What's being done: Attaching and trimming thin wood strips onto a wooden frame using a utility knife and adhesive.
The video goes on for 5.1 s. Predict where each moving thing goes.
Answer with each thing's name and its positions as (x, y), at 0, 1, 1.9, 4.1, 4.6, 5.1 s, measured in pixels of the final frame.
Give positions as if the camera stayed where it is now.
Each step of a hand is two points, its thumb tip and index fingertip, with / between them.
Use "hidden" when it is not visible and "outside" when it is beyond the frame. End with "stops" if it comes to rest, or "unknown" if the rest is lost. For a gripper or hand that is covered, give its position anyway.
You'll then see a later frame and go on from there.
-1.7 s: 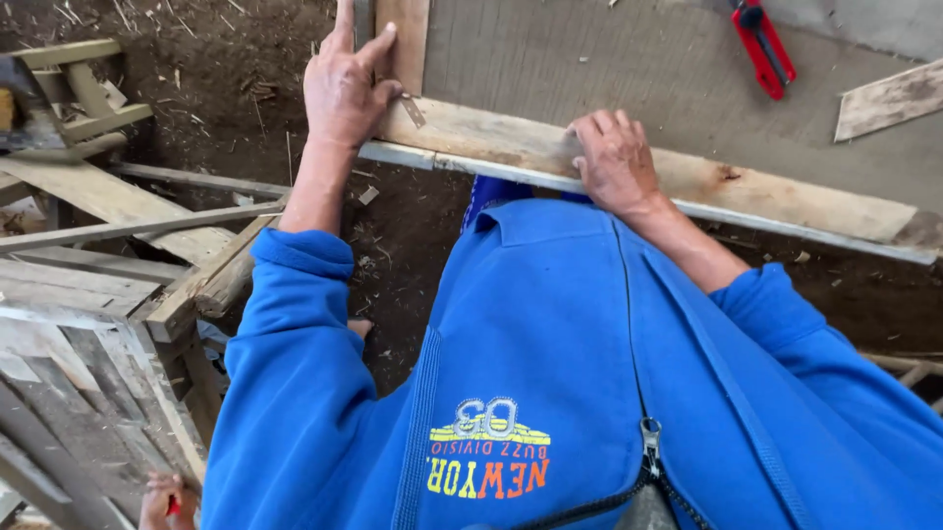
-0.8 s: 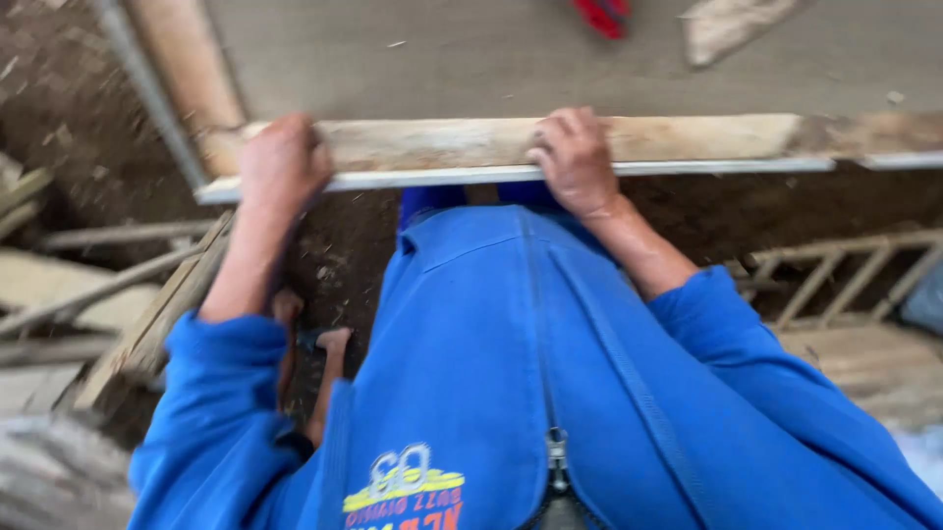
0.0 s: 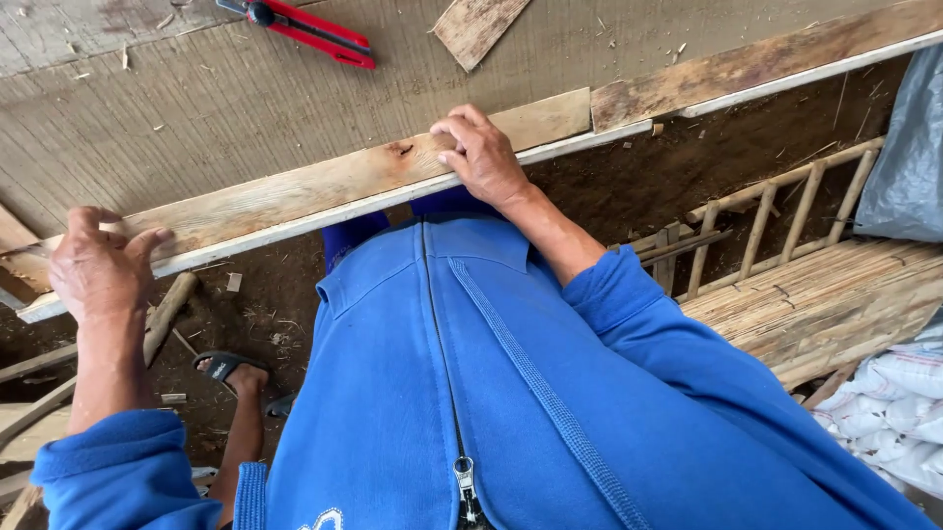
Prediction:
red utility knife: (302, 28) (302, 28) (236, 191) (212, 245) (234, 241) (217, 236)
left hand: (168, 233)/(114, 225) (178, 235)/(121, 229) (168, 215)/(148, 208) unknown
right hand: (440, 155)/(436, 135) (428, 129)/(425, 129) (266, 195)/(230, 185) (268, 225)/(212, 231) (289, 213)/(232, 225) (259, 231)/(208, 223)

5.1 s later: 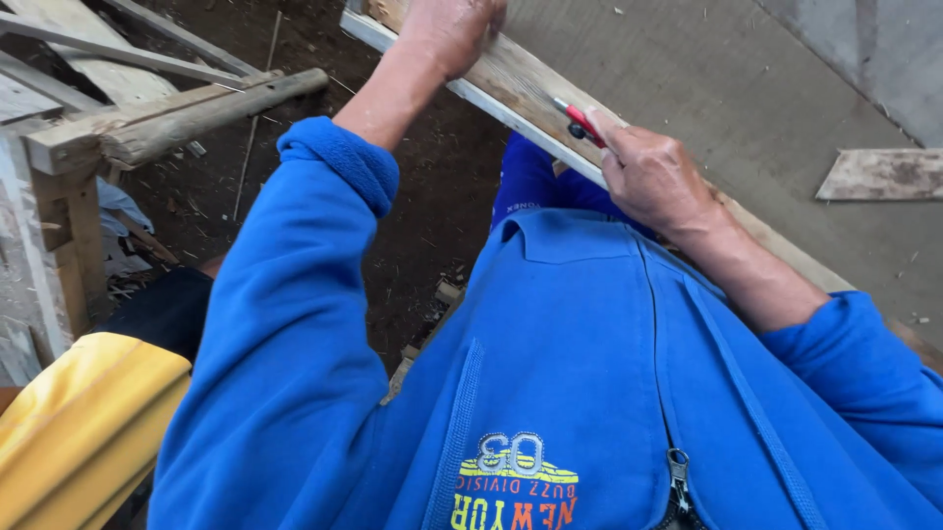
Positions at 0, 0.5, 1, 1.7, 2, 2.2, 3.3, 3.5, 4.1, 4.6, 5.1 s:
red utility knife: (585, 125) (587, 131) (592, 110) (598, 112) (598, 108) (596, 116) (667, 133) (695, 164) (706, 169) (727, 192) (712, 192)
long pale wood strip with a knot: hidden (602, 147) (606, 147) (605, 144) (612, 138) (620, 153) (604, 151) (610, 153) (598, 141) (600, 149) (604, 156)
right hand: (612, 152)/(592, 111) (597, 156)/(590, 119) (597, 141)/(595, 110) (598, 146)/(602, 122) (594, 151)/(601, 125) (592, 150)/(600, 123) (661, 165)/(662, 140) (682, 190)/(688, 159) (691, 191)/(702, 168) (706, 216)/(722, 193) (701, 213)/(706, 194)

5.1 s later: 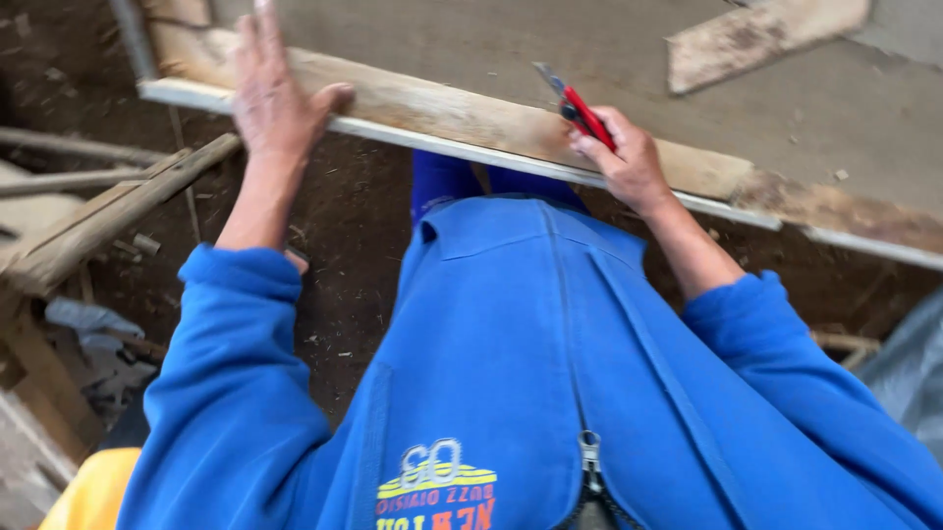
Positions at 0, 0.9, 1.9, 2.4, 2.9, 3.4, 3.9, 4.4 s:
red utility knife: (581, 113) (374, 98) (480, 103) (636, 105) (698, 146) (697, 145) (691, 150) (690, 157)
long pale wood strip with a knot: (464, 116) (477, 102) (462, 114) (468, 109) (472, 112) (484, 117) (494, 120) (485, 119)
left hand: (351, 90)/(257, 2) (311, 65)/(285, 43) (343, 85)/(281, 46) (346, 79)/(276, 32) (338, 78)/(271, 33) (336, 79)/(274, 40) (305, 76)/(276, 45) (315, 81)/(277, 49)
right hand: (579, 138)/(577, 118) (408, 109)/(370, 85) (494, 127)/(479, 90) (627, 137)/(635, 102) (688, 168)/(699, 151) (683, 165)/(701, 148) (680, 169)/(694, 156) (681, 174)/(691, 154)

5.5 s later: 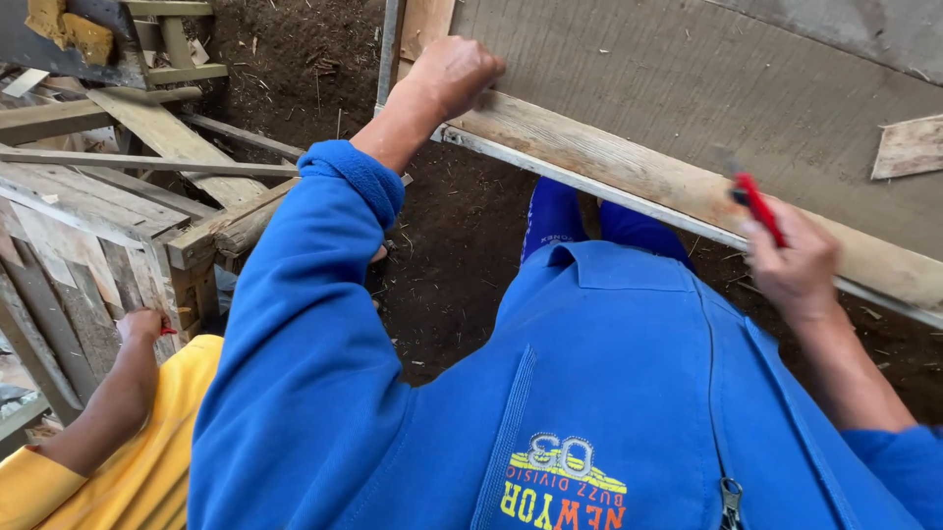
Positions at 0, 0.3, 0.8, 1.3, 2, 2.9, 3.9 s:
red utility knife: (754, 205) (543, 141) (500, 115) (514, 116) (448, 105) (423, 112) (447, 119)
long pale wood strip with a knot: (663, 180) (663, 168) (664, 170) (664, 167) (655, 166) (650, 165) (639, 158)
left hand: (484, 92)/(482, 81) (475, 75)/(487, 79) (473, 80)/(480, 81) (469, 63)/(475, 76) (474, 65)/(479, 72) (470, 90)/(478, 74) (470, 91)/(480, 71)
right hand: (750, 222)/(750, 196) (575, 165)/(548, 133) (526, 134)/(501, 105) (526, 136)/(509, 106) (472, 123)/(451, 89) (448, 124)/(421, 93) (488, 137)/(458, 106)

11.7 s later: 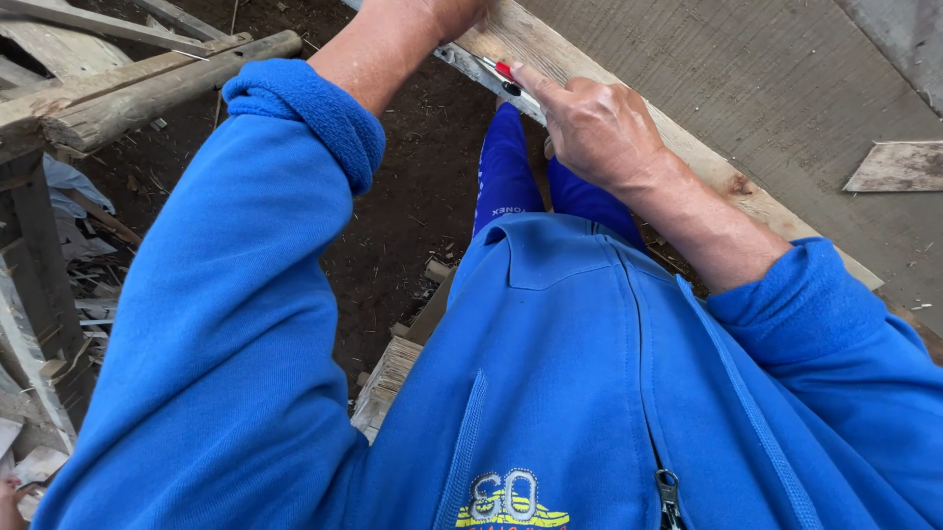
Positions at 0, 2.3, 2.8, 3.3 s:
red utility knife: (507, 75) (562, 121) (554, 120) (582, 95)
right hand: (560, 110)/(516, 67) (606, 142)/(577, 107) (592, 143)/(567, 111) (591, 128)/(596, 87)

